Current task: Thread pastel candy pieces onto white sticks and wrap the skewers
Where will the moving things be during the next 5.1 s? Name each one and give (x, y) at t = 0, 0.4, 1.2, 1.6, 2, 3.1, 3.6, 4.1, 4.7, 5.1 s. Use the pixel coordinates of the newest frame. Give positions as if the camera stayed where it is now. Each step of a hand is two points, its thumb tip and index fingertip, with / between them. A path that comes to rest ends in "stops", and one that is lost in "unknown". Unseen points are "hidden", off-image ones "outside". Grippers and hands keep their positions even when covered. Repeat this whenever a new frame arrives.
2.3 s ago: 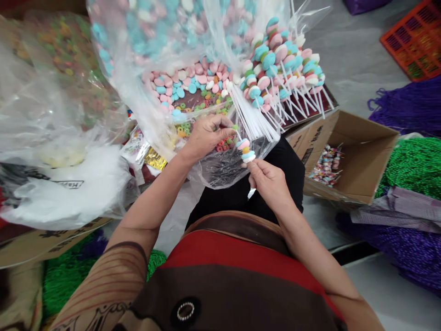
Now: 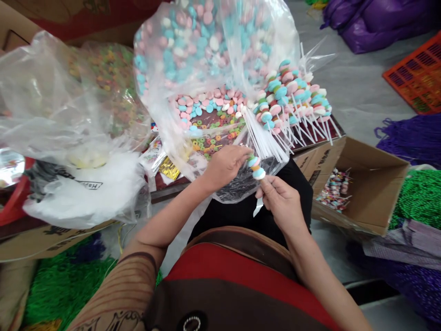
white stick with stacked pastel candies: (257, 170) (265, 166) (273, 163) (270, 164) (270, 165) (297, 145) (312, 177) (306, 196) (268, 221) (271, 225)
green candy ring: (252, 161) (263, 156) (271, 152) (269, 152) (268, 153) (303, 124) (321, 155) (310, 175) (262, 202) (265, 206)
green candy ring: (250, 157) (263, 151) (270, 147) (269, 148) (268, 149) (305, 118) (323, 149) (313, 170) (261, 198) (264, 202)
white macaron candy: hidden hidden hidden hidden (227, 104) (278, 156) (297, 195) (265, 190) (257, 191) (259, 190)
left hand: (249, 156)/(254, 156) (230, 114)/(232, 114) (221, 112)/(222, 111) (223, 110)/(224, 107) (226, 106)/(229, 104) (276, 158)/(272, 152) (306, 210)/(298, 188) (277, 195)/(266, 184) (265, 197)/(257, 178) (266, 199)/(261, 181)
right hand: (261, 178)/(257, 188) (266, 173)/(263, 184) (273, 172)/(268, 185) (271, 173)/(265, 182) (272, 174)/(267, 185) (282, 158)/(273, 154) (295, 196)/(288, 191) (299, 218)/(280, 208) (274, 244)/(258, 228) (279, 247)/(266, 245)

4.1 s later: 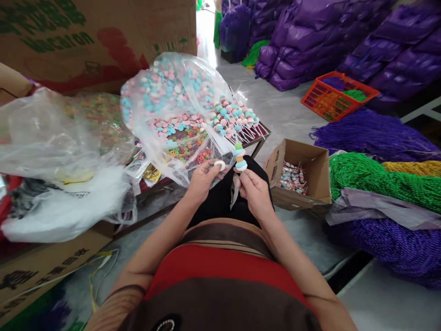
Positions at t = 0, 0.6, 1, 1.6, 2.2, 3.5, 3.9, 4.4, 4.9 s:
white stick with stacked pastel candies: (240, 161) (227, 184) (229, 186) (229, 180) (227, 167) hidden (251, 117) stops
white skewer stick: hidden hidden hidden hidden hidden hidden hidden (217, 140) (215, 159)
green candy ring: (238, 148) (220, 174) (221, 176) (223, 170) (223, 160) hidden hidden hidden hidden
green candy ring: (238, 144) (218, 171) (220, 173) (222, 168) (221, 158) hidden hidden hidden hidden
white macaron candy: (220, 165) (212, 164) (215, 165) (219, 164) (218, 152) hidden hidden hidden hidden
left hand: (225, 164)/(221, 164) (214, 162)/(213, 159) (219, 168)/(217, 161) (218, 165)/(224, 159) (214, 140)/(221, 145) (186, 140)/(187, 140) (190, 146)/(192, 146) (190, 145)/(193, 145) (207, 140)/(212, 139)
right hand: (238, 173)/(233, 177) (231, 198)/(223, 196) (233, 198)/(230, 206) (232, 190)/(226, 196) (231, 174)/(230, 178) unknown

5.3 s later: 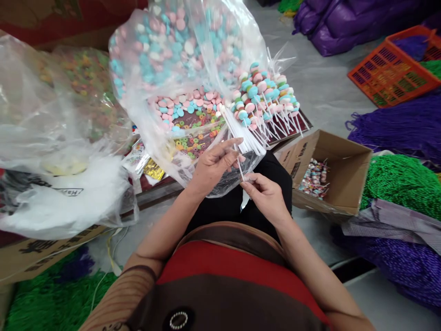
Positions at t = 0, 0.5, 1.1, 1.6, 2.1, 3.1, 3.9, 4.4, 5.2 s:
white skewer stick: (241, 171) (241, 167) (233, 159) (230, 159) (239, 172) (243, 174) (240, 176) (239, 178) (242, 135)
left hand: (237, 153)/(242, 141) (219, 138)/(212, 142) (212, 139)/(207, 142) (207, 132)/(203, 137) (236, 155)/(236, 148) (212, 147)/(214, 146) (169, 127)/(166, 117) (184, 116)/(186, 109) (223, 142)/(227, 132)
right hand: (240, 182)/(240, 182) (254, 173)/(250, 173) (250, 167)/(246, 165) (251, 169)/(245, 170) (238, 174)/(234, 169) (241, 178)/(235, 174) (239, 180)/(233, 178) (237, 180)/(231, 179) (228, 134)/(232, 150)

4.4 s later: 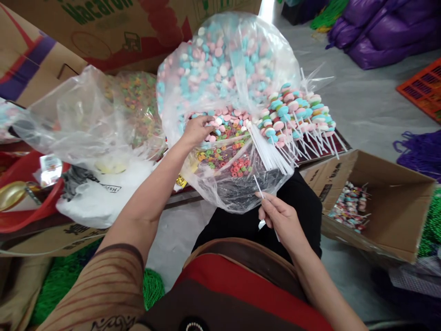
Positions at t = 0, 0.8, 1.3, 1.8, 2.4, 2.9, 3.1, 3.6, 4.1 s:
white skewer stick: (262, 195) (271, 154) (272, 169) (265, 178) (259, 187) (271, 195) (280, 230) (272, 184) (266, 185)
blue and pink macaron candy: hidden (250, 159) (253, 164) (246, 165) (252, 166) (259, 173) (263, 175) (271, 183) (266, 184)
left hand: (211, 128)/(214, 122) (252, 159)/(255, 149) (254, 159)/(255, 156) (253, 163)/(250, 154) (252, 161)/(255, 158) (268, 181)/(276, 178) (276, 193)/(290, 183) (212, 151)/(214, 155) (208, 163)/(211, 163)
right hand: (261, 198)/(252, 195) (258, 153)/(258, 167) (251, 165)/(258, 170) unknown

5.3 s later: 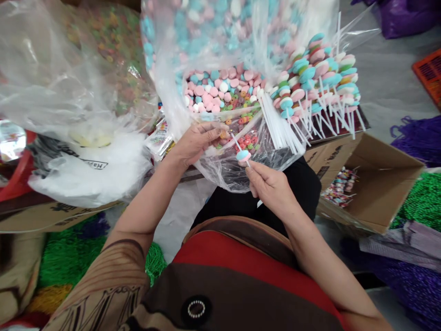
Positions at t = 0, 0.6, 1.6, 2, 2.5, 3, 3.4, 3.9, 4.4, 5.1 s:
white skewer stick: (244, 157) (243, 164) (249, 160) (247, 161) (249, 160) (256, 157) (259, 155) (267, 125) (265, 128) (269, 130)
blue and pink macaron candy: (243, 157) (243, 163) (249, 161) (247, 161) (249, 159) (256, 159) (259, 156) (266, 126) (265, 129) (269, 131)
orange candy ring: (225, 134) (231, 141) (247, 155) (245, 156) (247, 155) (256, 153) (258, 150) (267, 119) (265, 122) (270, 124)
green candy ring: hidden hidden (220, 139) (233, 138) (245, 150) (254, 148) (258, 146) (267, 115) (265, 118) (270, 119)
pink macaron candy: hidden hidden hidden hidden hidden hidden (202, 101) (250, 133) (251, 141) (252, 143)
left hand: (225, 129)/(225, 132) (241, 142)/(237, 144) (221, 137)/(218, 138) (237, 136)/(227, 134) (248, 149)/(245, 149) (216, 109)/(220, 100) (204, 105)/(208, 102) (252, 123)/(245, 127) (251, 129)/(249, 132) (260, 143)/(258, 147)
right hand: (243, 167)/(235, 172) (244, 172)/(238, 180) (248, 167)/(241, 175) (246, 167)/(239, 176) (246, 162)/(238, 173) (253, 163)/(245, 170) (256, 159)/(248, 168) (255, 133)/(253, 146) (248, 140)/(249, 142) (251, 141)/(254, 142)

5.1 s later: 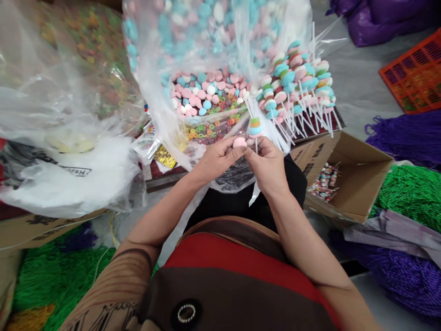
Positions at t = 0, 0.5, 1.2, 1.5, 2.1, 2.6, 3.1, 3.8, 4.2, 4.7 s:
white skewer stick: (255, 131) (248, 143) (242, 162) (238, 160) (240, 157) (258, 149) (262, 150) (236, 156) (239, 157) (258, 160)
blue and pink macaron candy: (255, 131) (248, 144) (243, 164) (239, 161) (240, 158) (258, 152) (262, 152) (237, 159) (241, 160) (257, 162)
orange candy ring: (255, 125) (246, 137) (239, 157) (236, 155) (238, 151) (257, 146) (261, 147) (235, 154) (238, 156) (257, 158)
green candy ring: (255, 120) (245, 134) (238, 154) (234, 152) (246, 147) (257, 142) (261, 143) (233, 152) (237, 153) (257, 155)
pink macaron candy: (240, 143) (223, 134) (230, 138) (227, 137) (237, 144) (256, 134) (261, 135) (230, 146) (234, 146) (258, 149)
red candy ring: hidden hidden hidden hidden hidden hidden hidden (224, 133) (226, 134) (258, 144)
left hand: (247, 143)/(245, 148) (229, 126)/(227, 142) (235, 139)/(233, 137) (224, 123)/(231, 139) (237, 127)/(236, 147) (209, 119)/(210, 115) (217, 130)/(220, 131) (229, 132)/(222, 133) (229, 123)/(224, 137) (228, 128)/(229, 135)
right hand: (238, 142)/(242, 143) (244, 155)/(232, 155) (242, 172)/(235, 182) (236, 169)/(232, 181) (237, 165)/(231, 173) (251, 158)/(248, 163) (255, 158)/(250, 163) (235, 164)/(230, 173) (237, 165)/(233, 173) (249, 167)/(246, 171)

